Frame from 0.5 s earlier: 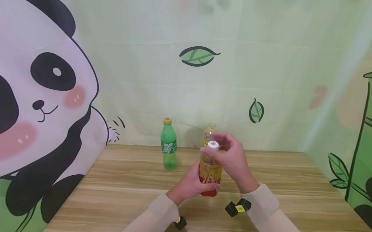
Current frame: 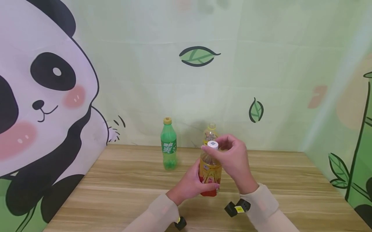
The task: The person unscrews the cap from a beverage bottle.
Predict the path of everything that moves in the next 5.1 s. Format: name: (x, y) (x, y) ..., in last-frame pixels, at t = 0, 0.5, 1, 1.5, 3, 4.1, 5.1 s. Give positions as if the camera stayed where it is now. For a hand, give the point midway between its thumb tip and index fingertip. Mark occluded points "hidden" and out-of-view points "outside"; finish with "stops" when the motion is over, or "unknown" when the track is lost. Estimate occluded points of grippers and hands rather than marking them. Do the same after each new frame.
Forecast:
iced tea bottle with gold and red label: (210, 172) (210, 171) (210, 171) (211, 171) (211, 171) (217, 169) (233, 163)
white bottle cap: (213, 145) (213, 144) (213, 143) (212, 143) (213, 144) (226, 142) (242, 161)
left hand: (213, 165) (213, 165) (212, 165) (213, 165) (213, 165) (216, 161) (230, 158)
right hand: (205, 143) (204, 142) (205, 141) (205, 141) (204, 141) (218, 140) (233, 158)

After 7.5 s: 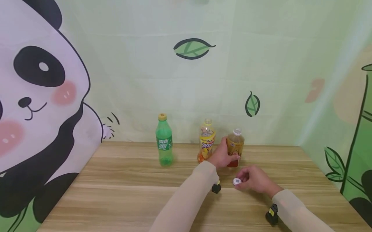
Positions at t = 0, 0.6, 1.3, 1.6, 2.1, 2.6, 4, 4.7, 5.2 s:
left hand: (229, 144) (226, 145) (222, 148) (219, 154) (219, 161) (205, 161) (161, 140) (165, 138) (168, 142)
right hand: (230, 178) (229, 177) (229, 174) (227, 168) (221, 163) (212, 160) (177, 127) (165, 116) (158, 114)

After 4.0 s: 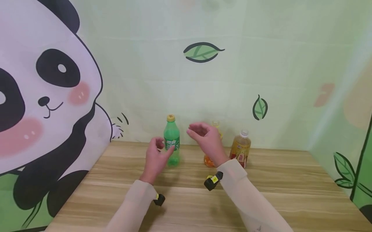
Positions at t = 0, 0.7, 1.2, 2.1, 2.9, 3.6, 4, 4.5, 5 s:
green Sprite bottle: (172, 142) (172, 142) (172, 142) (173, 142) (187, 148) (205, 162) (210, 167) stops
yellow Sprite bottle cap: (171, 118) (171, 118) (171, 117) (173, 116) (187, 119) (208, 130) (213, 135) stops
left hand: (169, 141) (172, 139) (175, 142) (179, 142) (192, 149) (210, 161) (214, 165) stops
right hand: (185, 128) (173, 117) (166, 115) (168, 116) (181, 119) (198, 129) (204, 133) stops

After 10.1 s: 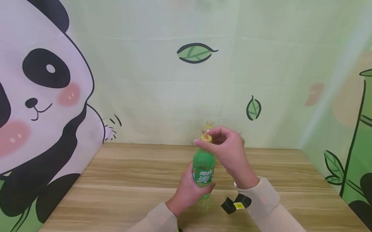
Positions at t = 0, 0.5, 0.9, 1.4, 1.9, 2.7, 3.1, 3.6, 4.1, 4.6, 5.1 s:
right hand: (198, 138) (198, 136) (198, 135) (201, 132) (200, 136) (199, 135) (199, 133) (203, 130) (203, 135) stops

